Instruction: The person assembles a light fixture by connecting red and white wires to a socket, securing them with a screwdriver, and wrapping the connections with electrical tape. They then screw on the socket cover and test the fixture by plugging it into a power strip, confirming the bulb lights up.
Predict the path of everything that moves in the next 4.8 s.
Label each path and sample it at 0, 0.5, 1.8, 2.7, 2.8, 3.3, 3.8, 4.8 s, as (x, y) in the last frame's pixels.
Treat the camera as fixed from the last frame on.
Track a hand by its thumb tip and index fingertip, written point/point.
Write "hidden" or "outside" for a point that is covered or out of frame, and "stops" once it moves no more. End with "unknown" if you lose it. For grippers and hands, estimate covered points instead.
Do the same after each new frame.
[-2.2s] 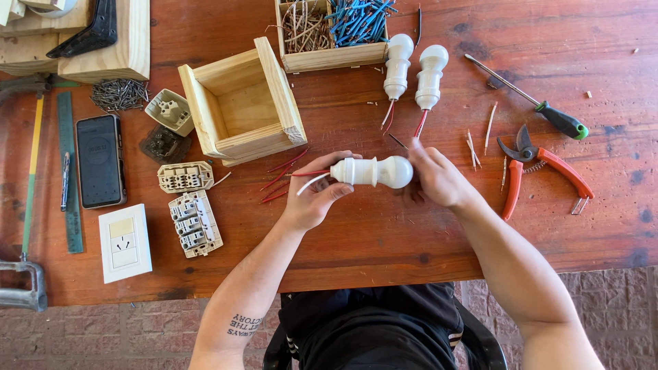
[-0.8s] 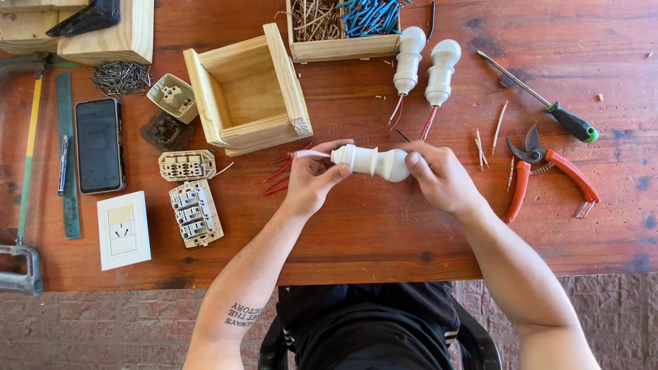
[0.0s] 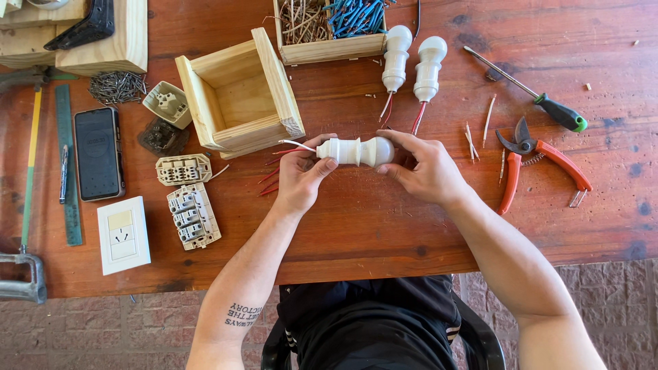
white light bulb in socket with red and white wires: (356, 152) (356, 158) (393, 125) (374, 160) (359, 160) (323, 161) (276, 174) (175, 164)
left hand: (338, 161)/(335, 139) (345, 163)/(345, 144) (367, 182)/(362, 172) (352, 211)/(353, 196) (337, 216)/(337, 204) (269, 204)/(273, 203) (221, 211)/(222, 213) (132, 231)/(136, 227)
right hand: (377, 166)/(379, 130) (380, 172)/(375, 160) (371, 159)/(372, 146) (352, 201)/(357, 175) (336, 204)/(340, 180) (287, 195)/(293, 163) (235, 201)/(246, 173) (147, 202)/(160, 173)

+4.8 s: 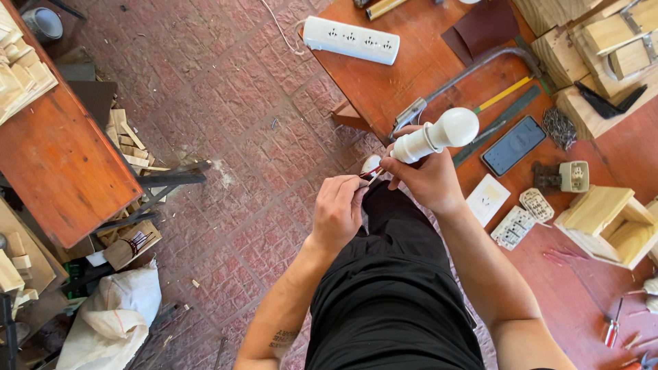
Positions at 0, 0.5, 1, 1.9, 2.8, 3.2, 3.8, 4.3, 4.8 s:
white light bulb in socket with red and white wires: (434, 137) (350, 118) (309, 92) (235, 52) (209, 58) (194, 63) (212, 77) (198, 76) (203, 73)
left hand: (365, 185)/(364, 182) (336, 167)/(337, 146) (308, 147)/(306, 123) (236, 100)/(231, 82) (205, 96)/(204, 91) (201, 95)/(197, 89) (204, 99)/(200, 96) stops
right hand: (382, 162)/(395, 135) (334, 154)/(336, 134) (298, 140)/(298, 117) (227, 90)/(236, 66) (214, 96)/(214, 91) (212, 91)/(207, 82) (228, 96)/(227, 90) (217, 97)/(211, 90) (219, 104)/(216, 99)

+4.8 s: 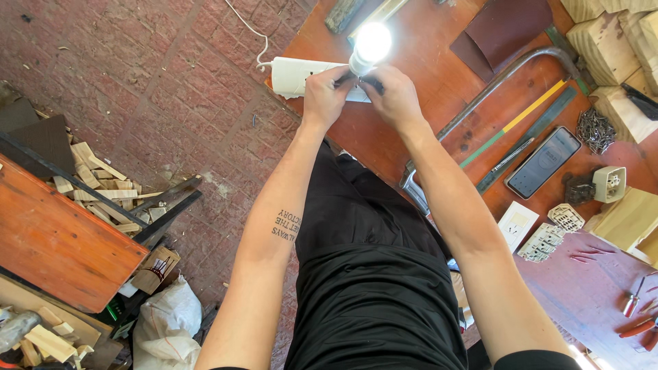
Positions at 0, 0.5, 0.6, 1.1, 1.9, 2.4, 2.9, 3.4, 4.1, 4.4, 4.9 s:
white light bulb in socket with red and white wires: (369, 49) (358, 50) (356, 50) (355, 52) stops
left hand: (356, 80)/(358, 72) (356, 80)/(353, 81) (357, 80)/(350, 88) (359, 80)/(354, 84) (359, 79)/(357, 81) (358, 79)/(358, 80) (359, 79)/(356, 82) (360, 79)/(358, 80) (360, 78)/(356, 81) (359, 79)/(356, 79) (361, 81)/(352, 87)

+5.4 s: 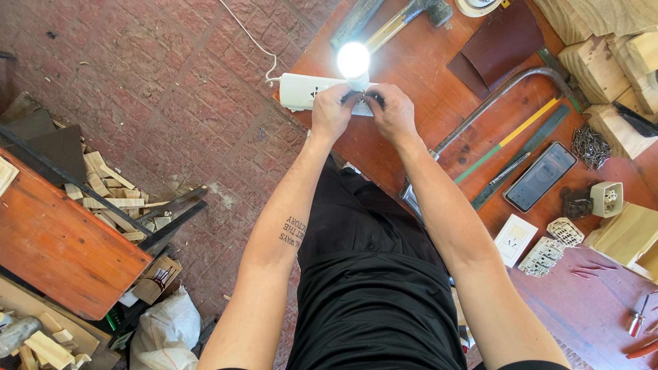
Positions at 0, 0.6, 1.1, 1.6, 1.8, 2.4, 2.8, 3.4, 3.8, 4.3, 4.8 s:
white light bulb in socket with red and white wires: (355, 66) (354, 64) (354, 65) (353, 64) (354, 64) (393, 92) (438, 151) (451, 212) (481, 219) (527, 221) (581, 209)
white power strip: (327, 95) (327, 95) (327, 95) (339, 92) (338, 91) (343, 111) (280, 225) stops
left hand: (366, 91)/(357, 98) (364, 91)/(357, 97) (365, 90)/(358, 97) (364, 91)/(357, 95) (363, 95)/(355, 98) (370, 117)/(371, 113) (404, 164)/(405, 156) (448, 208)/(455, 190) (453, 209)/(460, 195) (462, 231)/(458, 239) (462, 248)/(457, 239)
right hand: (366, 98)/(365, 95) (365, 96)/(365, 94) (366, 97)/(365, 95) (365, 98)/(366, 92) (364, 100)/(366, 94) (366, 125)/(381, 106) (411, 166)/(415, 152) (427, 221)/(419, 218) (461, 222)/(451, 214) (498, 215)/(497, 213) (544, 203)/(546, 204)

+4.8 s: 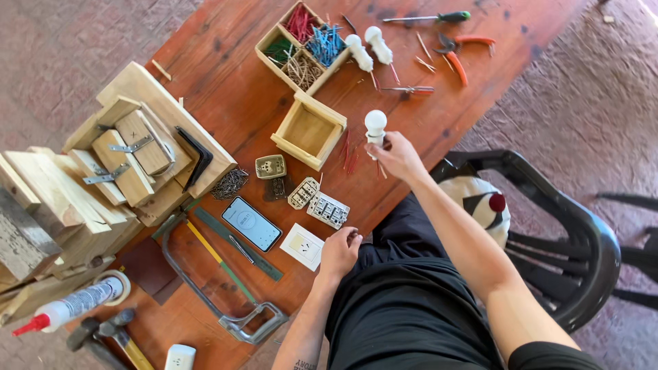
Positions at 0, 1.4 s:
white light bulb in socket with red and white wires: (375, 132) (382, 145)
white light bulb in socket with red and white wires: (378, 45) (459, 102)
left hand: (360, 236)/(357, 231) (410, 196)/(406, 187)
right hand: (365, 148)/(374, 145) (451, 114)/(460, 115)

